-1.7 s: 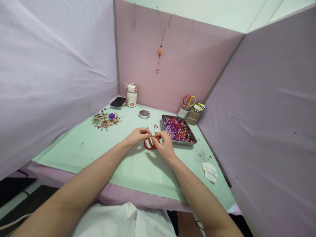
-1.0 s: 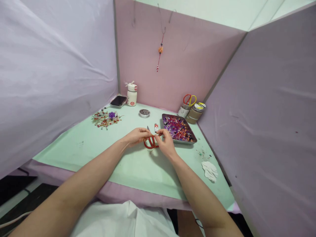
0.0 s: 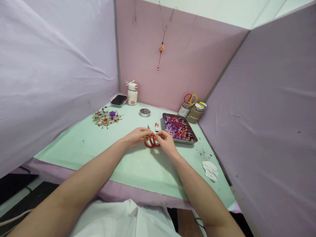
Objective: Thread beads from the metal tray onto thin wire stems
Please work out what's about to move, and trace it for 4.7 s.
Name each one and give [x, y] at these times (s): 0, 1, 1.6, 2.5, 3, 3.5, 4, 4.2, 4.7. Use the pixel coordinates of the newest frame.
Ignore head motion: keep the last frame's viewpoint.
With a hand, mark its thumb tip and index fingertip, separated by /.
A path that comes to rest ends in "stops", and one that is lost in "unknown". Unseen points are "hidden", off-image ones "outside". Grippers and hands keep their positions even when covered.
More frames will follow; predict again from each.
thin gold cord with small beads: [154, 137] [153, 138] [152, 139] [153, 136] [157, 131] [151, 135] [153, 137] [154, 137] [154, 134]
left hand: [154, 132]/[154, 135] [153, 142]/[152, 143] [151, 144]/[150, 145] [152, 133]/[151, 134] [146, 127]/[144, 127] [150, 133]/[147, 133] [154, 137]/[153, 138] [153, 137]/[153, 138] [152, 133]/[150, 135]
right hand: [155, 135]/[155, 137] [154, 141]/[155, 141] [153, 140]/[154, 141] [154, 137]/[155, 139] [172, 130]/[172, 133] [166, 136]/[165, 134] [154, 138]/[154, 140] [157, 136]/[156, 138] [161, 133]/[161, 127]

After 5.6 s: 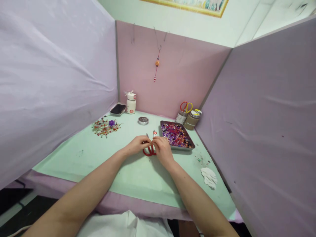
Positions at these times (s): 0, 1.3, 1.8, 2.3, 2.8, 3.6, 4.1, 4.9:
thin gold cord with small beads: [152, 142] [153, 144] [153, 142] [150, 142] [146, 144] [148, 142] [150, 142] [155, 148]
left hand: [151, 144]/[153, 145] [152, 142]/[152, 142] [149, 140]/[149, 140] [152, 140]/[151, 142] [151, 139]/[149, 141] [151, 137]/[150, 137] [152, 138]/[151, 138] [154, 146]/[154, 146]
right hand: [153, 142]/[151, 143] [154, 142]/[154, 144] [153, 142]/[154, 146] [152, 145]/[146, 144] [141, 156]/[138, 160] [149, 144]/[150, 149] [150, 142]/[151, 145] [165, 132]/[162, 131]

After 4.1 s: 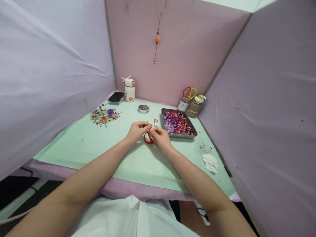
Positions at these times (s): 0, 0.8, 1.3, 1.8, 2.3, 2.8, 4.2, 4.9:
thin gold cord with small beads: [150, 130] [156, 136] [156, 137] [152, 128] stops
left hand: [152, 126]/[152, 126] [155, 134]/[155, 134] [155, 136]/[155, 136] [149, 125]/[150, 125] [154, 128]/[154, 126] [154, 129]/[154, 127] [153, 130]/[153, 130] [151, 129]/[151, 129]
right hand: [150, 130]/[152, 133] [166, 119]/[163, 119] [173, 116]/[171, 114] [155, 126]/[153, 124] [158, 125]/[158, 123] [154, 128]/[156, 126] [154, 129]/[152, 128] [159, 126]/[160, 128]

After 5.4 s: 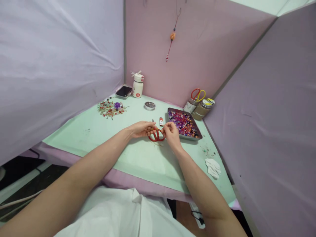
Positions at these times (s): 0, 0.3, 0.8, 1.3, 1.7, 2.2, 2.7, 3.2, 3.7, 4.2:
left hand: [157, 124]/[157, 128] [158, 128]/[156, 129] [157, 125]/[157, 129] [156, 125]/[154, 126] [155, 126]/[155, 127] [158, 127]/[158, 128] [157, 128]/[158, 129] [157, 131]/[158, 132] [157, 126]/[156, 127] [156, 126]/[157, 126]
right hand: [164, 125]/[166, 126] [163, 126]/[165, 127] [163, 126]/[165, 127] [160, 128]/[163, 125] [160, 130]/[158, 131] [159, 127]/[159, 129] [158, 128]/[159, 132] [159, 128]/[162, 132] [162, 127]/[162, 129] [161, 129]/[159, 130]

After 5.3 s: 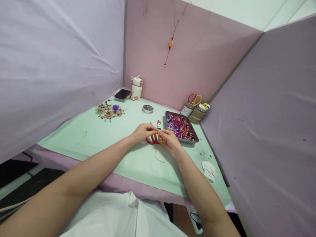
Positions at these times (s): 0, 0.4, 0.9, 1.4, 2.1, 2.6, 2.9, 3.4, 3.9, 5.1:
thin gold cord with small beads: [157, 134] [157, 134] [158, 133] [158, 133] [154, 131] [150, 134] [148, 135] [154, 131] [154, 131] [157, 130]
left hand: [157, 132]/[159, 132] [157, 132]/[160, 132] [157, 131]/[158, 131] [158, 133]/[158, 133] [157, 129]/[156, 130] [156, 129]/[155, 130] [154, 128]/[153, 128] [153, 128]/[154, 128] [152, 127]/[153, 129] [156, 131]/[159, 132]
right hand: [158, 132]/[160, 133] [158, 133]/[159, 132] [159, 130]/[160, 130] [159, 130]/[160, 132] [156, 135]/[151, 133] [148, 139]/[146, 141] [143, 147]/[142, 148] [157, 135]/[158, 139] [157, 135]/[158, 139] [158, 130]/[158, 130]

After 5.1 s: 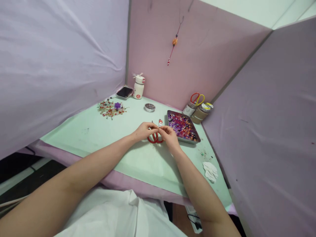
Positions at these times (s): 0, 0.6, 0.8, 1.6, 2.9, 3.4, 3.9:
right hand: [159, 129]/[160, 129] [172, 122]/[173, 123] [176, 121]/[177, 123] [168, 127]/[169, 124] [161, 130]/[162, 129] stops

